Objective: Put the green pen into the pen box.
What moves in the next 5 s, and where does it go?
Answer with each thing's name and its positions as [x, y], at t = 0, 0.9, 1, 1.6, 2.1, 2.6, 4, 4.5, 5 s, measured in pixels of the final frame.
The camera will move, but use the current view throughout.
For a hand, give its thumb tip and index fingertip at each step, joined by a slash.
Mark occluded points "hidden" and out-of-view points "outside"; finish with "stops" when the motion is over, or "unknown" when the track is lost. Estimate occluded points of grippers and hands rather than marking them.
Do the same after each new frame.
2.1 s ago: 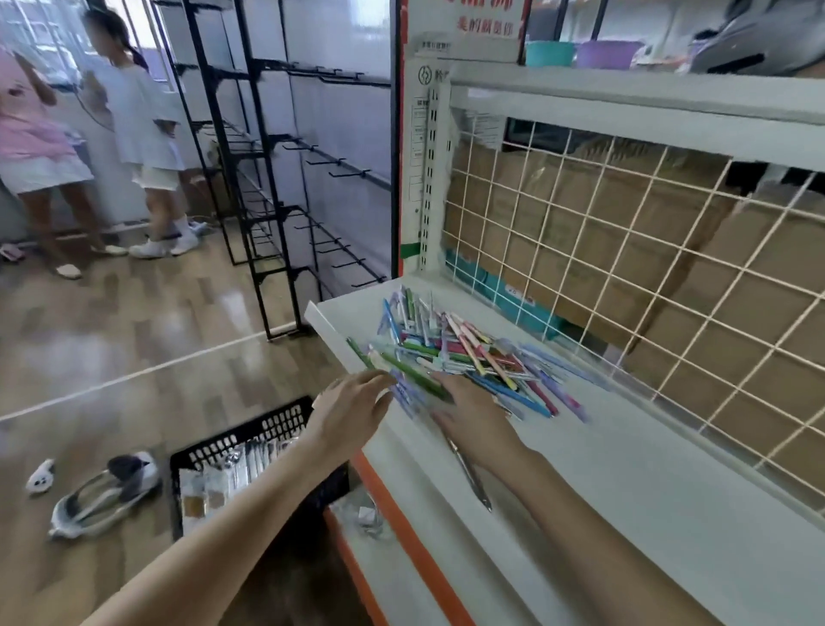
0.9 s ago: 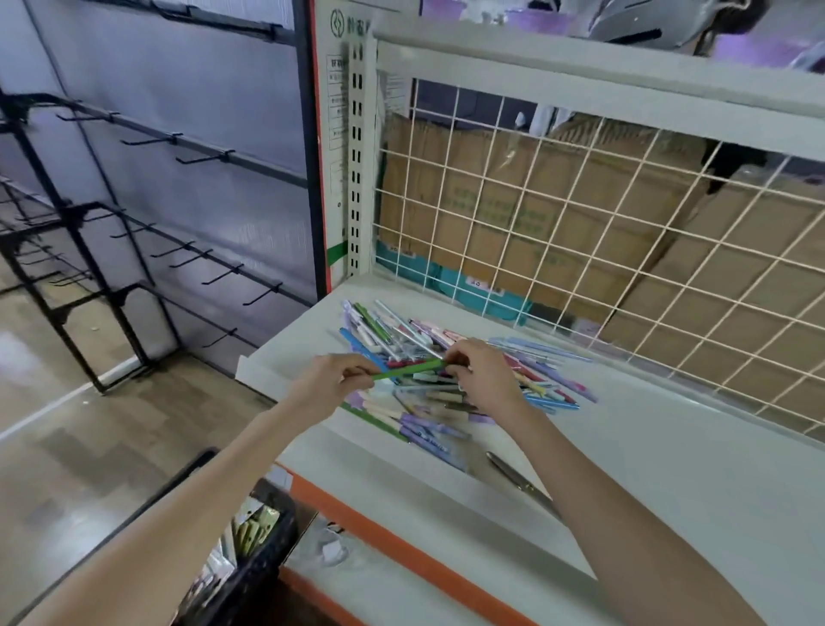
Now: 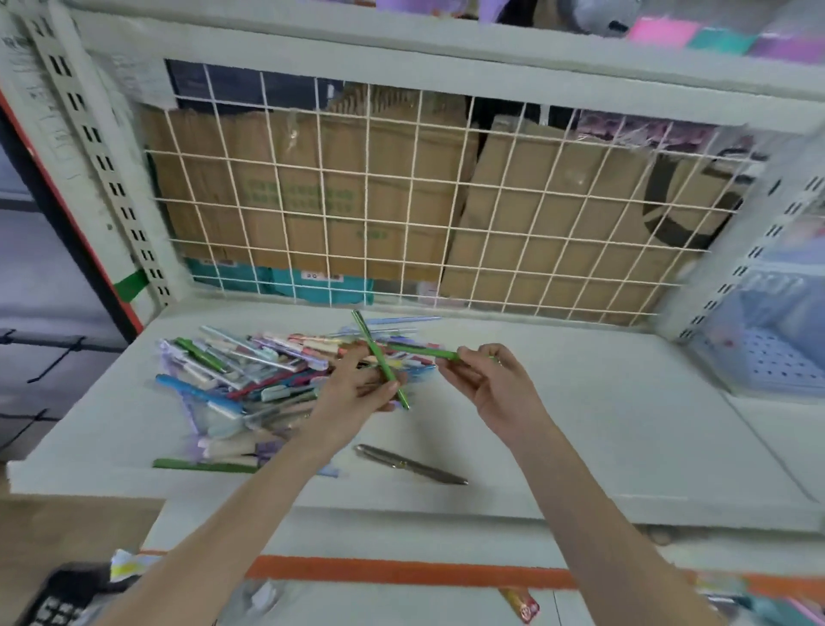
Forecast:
green pen: [380, 359] [816, 400] outside outside outside outside outside outside outside
green pen: [432, 352] outside outside outside outside outside outside stops
left hand: [389, 390]/[382, 364] outside/[820, 364] outside outside outside outside outside outside outside
right hand: [458, 356]/[481, 358] outside outside outside outside outside outside outside outside

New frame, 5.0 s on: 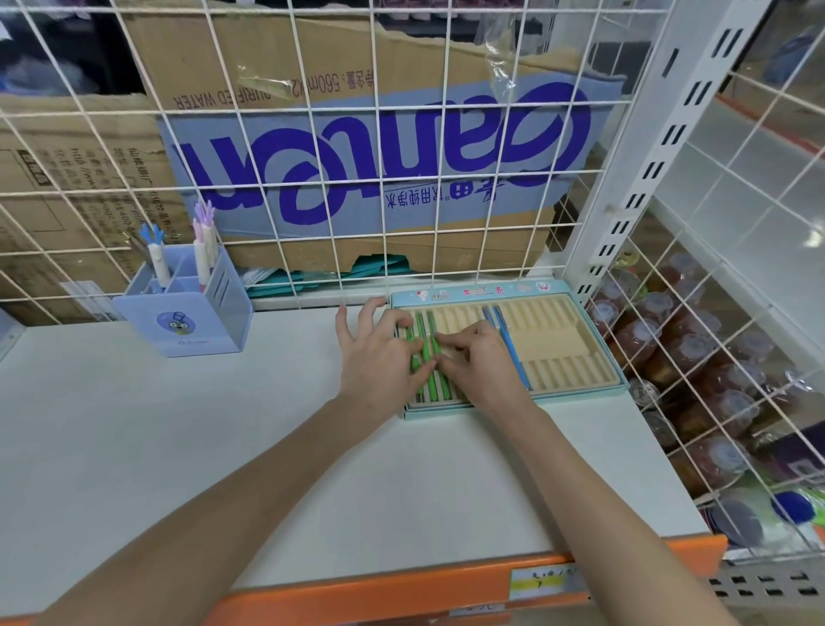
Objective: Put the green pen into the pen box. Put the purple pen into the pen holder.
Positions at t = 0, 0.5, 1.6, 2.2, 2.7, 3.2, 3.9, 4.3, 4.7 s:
left hand: [432, 358]/[417, 351] [431, 357]/[420, 336] [421, 356]/[420, 331] [426, 358]/[428, 330] [408, 359]/[415, 338] [109, 442]/[141, 412] unknown
right hand: [435, 356]/[437, 331] [435, 353]/[439, 324] [439, 364]/[436, 347] [444, 360]/[436, 344] [447, 350]/[440, 347] [211, 432]/[200, 397] outside outside outside

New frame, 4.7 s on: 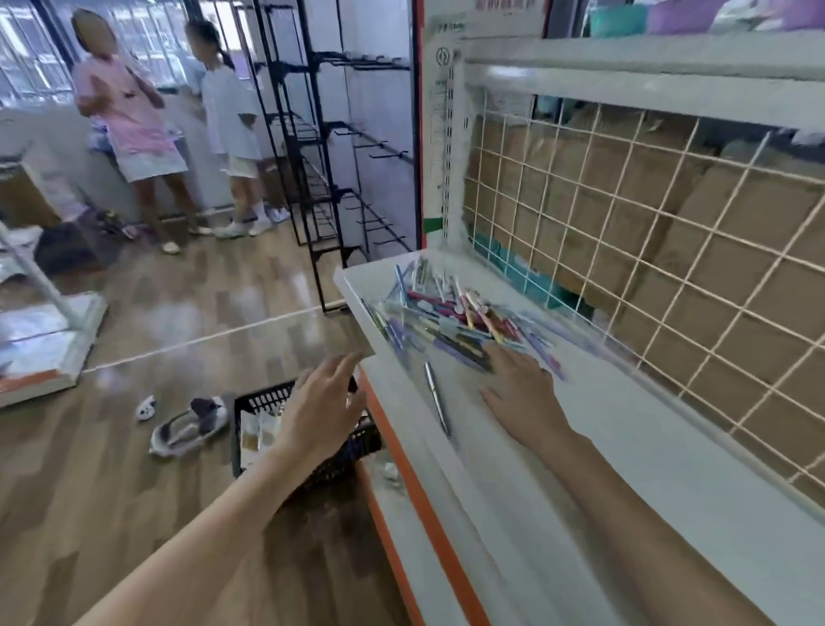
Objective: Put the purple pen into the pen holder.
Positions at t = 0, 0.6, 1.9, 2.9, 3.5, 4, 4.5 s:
purple and white pen: hidden hidden [448, 290] outside outside outside outside
white pen with oval top: hidden hidden [485, 324] outside hidden hidden outside
left hand: [362, 386]/[363, 352] [381, 330]/[393, 318] [451, 277]/[457, 253] outside outside outside outside
right hand: [480, 381]/[484, 339] [472, 344]/[471, 322] [478, 316]/[475, 304] outside unknown

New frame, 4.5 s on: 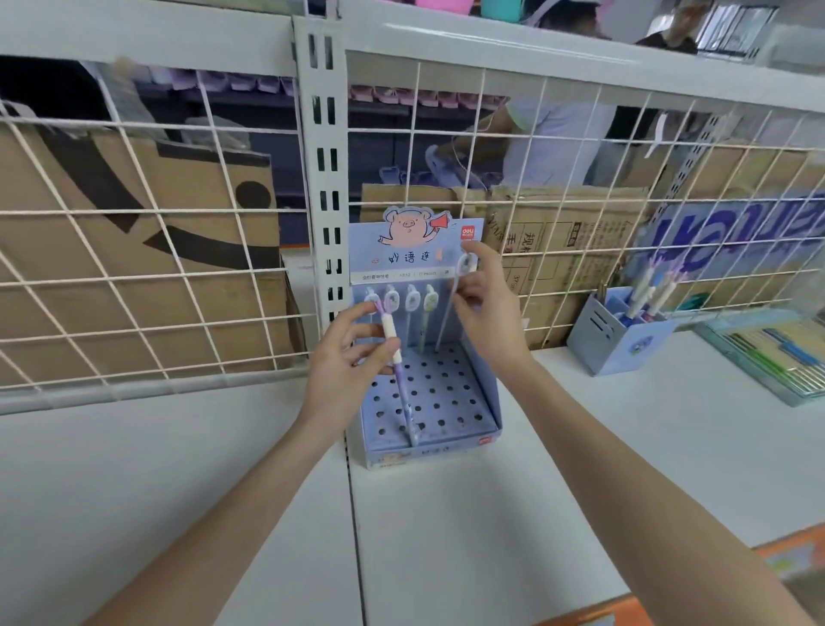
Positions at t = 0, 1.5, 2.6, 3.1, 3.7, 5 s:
purple and white pen: [398, 369] [406, 362] [628, 384] outside [758, 257] [742, 304]
white pen with oval top: [451, 303] [442, 318] [425, 321] stops
left hand: [395, 342]/[382, 301] [401, 337]/[383, 298] [581, 371]/[569, 302] [692, 364]/[663, 304] [637, 388]/[644, 310] [487, 437]/[459, 406]
right hand: [459, 296]/[464, 245] [453, 295]/[448, 287] [569, 339]/[581, 332] [808, 216]/[812, 218] [704, 224]/[709, 219] [570, 382]/[547, 340]

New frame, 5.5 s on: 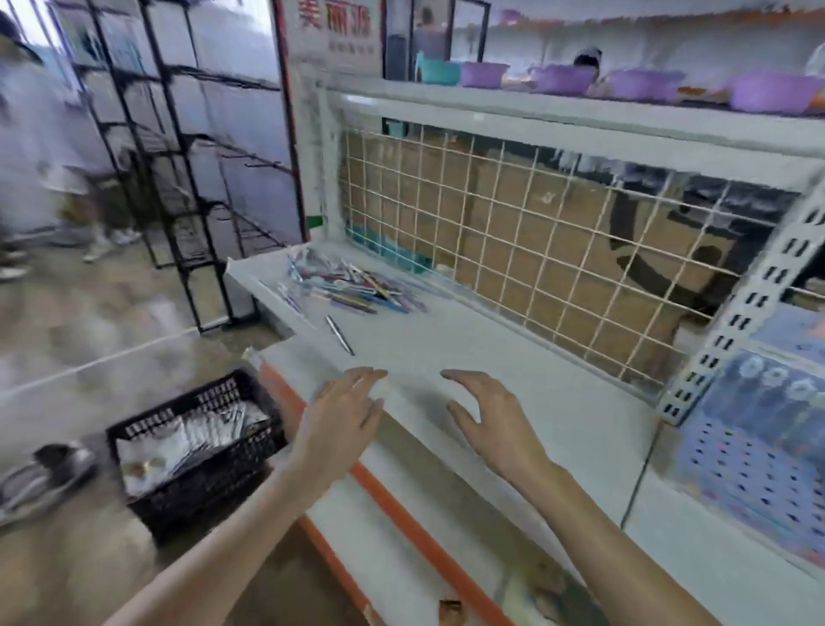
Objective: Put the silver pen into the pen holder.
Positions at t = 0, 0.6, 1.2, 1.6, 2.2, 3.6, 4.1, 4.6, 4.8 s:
silver pen: [339, 336] [339, 336] [339, 336] [341, 328] [350, 309] outside outside outside outside
purple and white pen: hidden hidden [333, 300] [335, 304] [370, 290] outside outside outside outside
left hand: [380, 401]/[384, 380] [313, 337]/[310, 323] [340, 312]/[333, 312] [333, 326]/[336, 322] [335, 310]/[338, 306] outside outside outside outside
right hand: [450, 397]/[438, 368] [359, 332]/[356, 317] [340, 300]/[337, 297] [341, 303]/[342, 304] [375, 302]/[372, 301] outside outside outside outside

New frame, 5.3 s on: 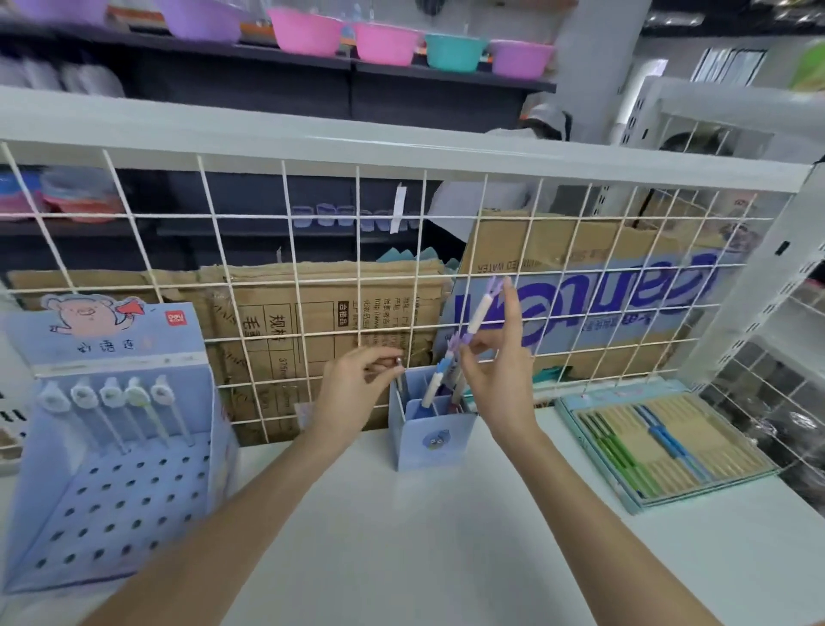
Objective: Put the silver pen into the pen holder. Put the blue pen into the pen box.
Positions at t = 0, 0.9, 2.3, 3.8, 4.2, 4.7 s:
silver pen: [398, 387] [406, 391] [399, 420] hidden hidden hidden
purple and white pen: [469, 333] [456, 366] [456, 405] hidden hidden hidden
left hand: [400, 370]/[401, 348] [404, 384]/[399, 366] outside unknown
right hand: [456, 335]/[497, 281] [463, 351]/[459, 318] outside/[96, 573] outside outside outside

